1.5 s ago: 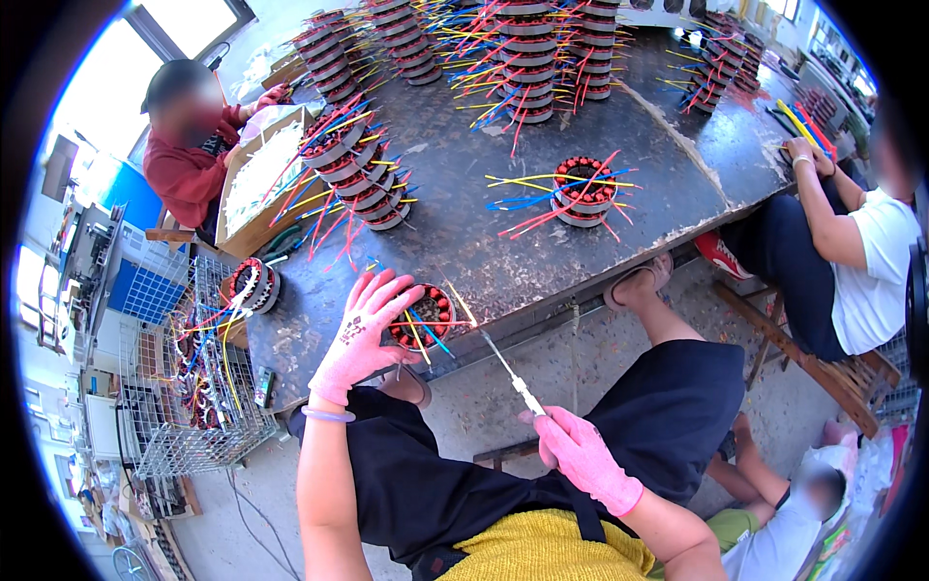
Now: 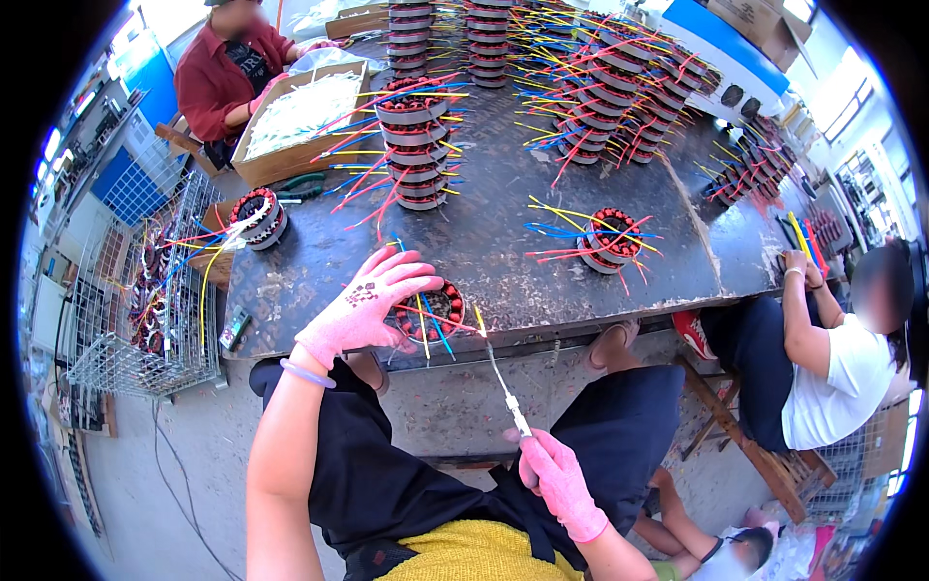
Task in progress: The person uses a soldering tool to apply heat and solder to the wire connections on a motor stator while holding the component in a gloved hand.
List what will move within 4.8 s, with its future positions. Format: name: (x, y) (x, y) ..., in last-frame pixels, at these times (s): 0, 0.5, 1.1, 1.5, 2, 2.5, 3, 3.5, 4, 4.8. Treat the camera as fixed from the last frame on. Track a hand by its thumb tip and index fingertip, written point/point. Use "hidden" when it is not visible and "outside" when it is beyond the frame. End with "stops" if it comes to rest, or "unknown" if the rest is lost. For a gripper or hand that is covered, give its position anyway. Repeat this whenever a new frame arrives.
gas soldering torch with thin nozzle: (520, 420) (518, 420) (517, 420) (516, 421) (515, 420) (515, 420) (522, 421) (570, 424) (579, 426) (584, 431)
motor stator with colored wires: (428, 312) (429, 311) (428, 311) (428, 311) (428, 310) (427, 311) (428, 314) (430, 303) (465, 327) (470, 317)
right hand: (525, 440)/(507, 439) (524, 440)/(505, 438) (523, 442)/(504, 440) (522, 442)/(502, 440) (520, 441)/(501, 439) (521, 442)/(503, 439) (526, 441)/(505, 435) (574, 446)/(549, 439) (585, 448)/(557, 440) (591, 452)/(562, 444)

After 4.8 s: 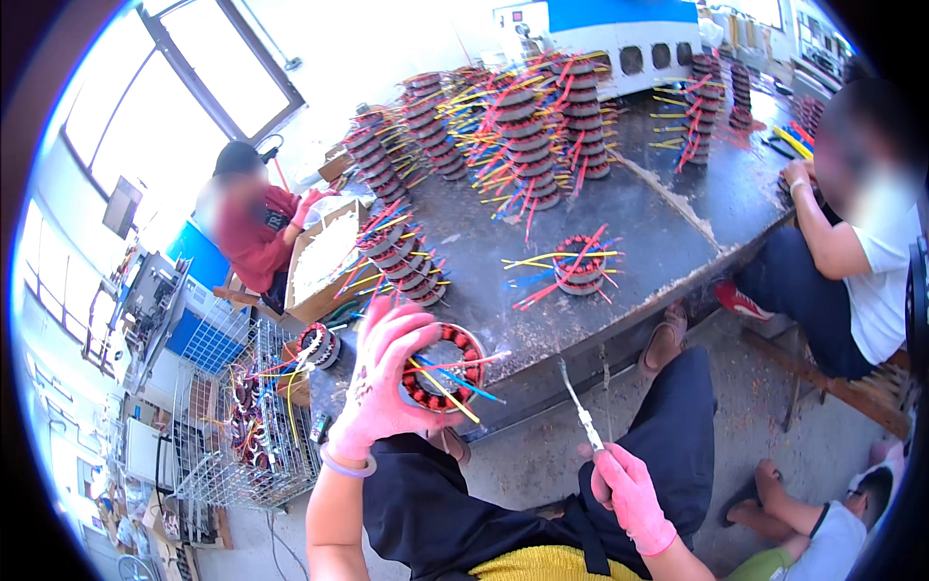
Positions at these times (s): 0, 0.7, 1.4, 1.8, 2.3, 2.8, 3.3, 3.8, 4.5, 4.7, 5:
gas soldering torch with thin nozzle: (594, 436) (560, 454) (559, 452) (557, 452) (560, 450) (574, 442) (589, 419) (583, 419) (593, 426) stops
motor stator with colored wires: (440, 369) (428, 361) (429, 361) (429, 360) (432, 359) (393, 321) (366, 218) (365, 227) (373, 226) stops
left hand: (454, 412)/(440, 330) (424, 389)/(423, 336) (426, 390)/(426, 336) (424, 391)/(425, 336) (428, 388)/(429, 336) (413, 362)/(380, 290) (373, 237)/(359, 204) (379, 241)/(362, 207) (383, 241)/(360, 207) (380, 241)/(360, 207) (370, 255)/(352, 213)
right hand: (602, 453)/(580, 453) (576, 475)/(548, 475) (572, 473)/(546, 470) (573, 473)/(545, 469) (575, 472)/(547, 469) (585, 461)/(563, 462) (597, 433)/(592, 453) (594, 432)/(597, 464) (603, 437)/(603, 471) stops

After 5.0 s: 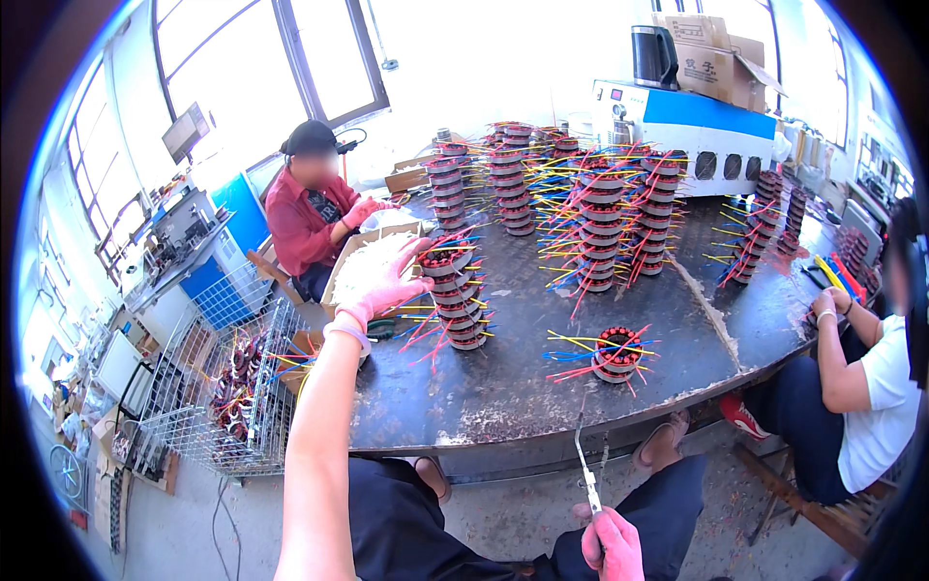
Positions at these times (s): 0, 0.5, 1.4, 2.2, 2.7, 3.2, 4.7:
gas soldering torch with thin nozzle: (594, 500) (590, 498) (589, 497) (590, 496) (590, 499) (593, 502) (534, 515)
motor stator with colored wires: (618, 349) (618, 349) (618, 349) (618, 349) (618, 349) (618, 349) (457, 415)
left hand: (432, 286)/(426, 239) (443, 292)/(439, 239) (438, 292)/(443, 240) (465, 298)/(455, 235) (457, 299)/(450, 236) (434, 290)/(441, 242) (465, 446)/(464, 385)
right hand: (601, 512)/(593, 540) (597, 510)/(589, 539) (596, 510)/(587, 536) (596, 509)/(588, 536) (597, 513)/(589, 541) (601, 515)/(586, 538) (538, 527)/(524, 528)

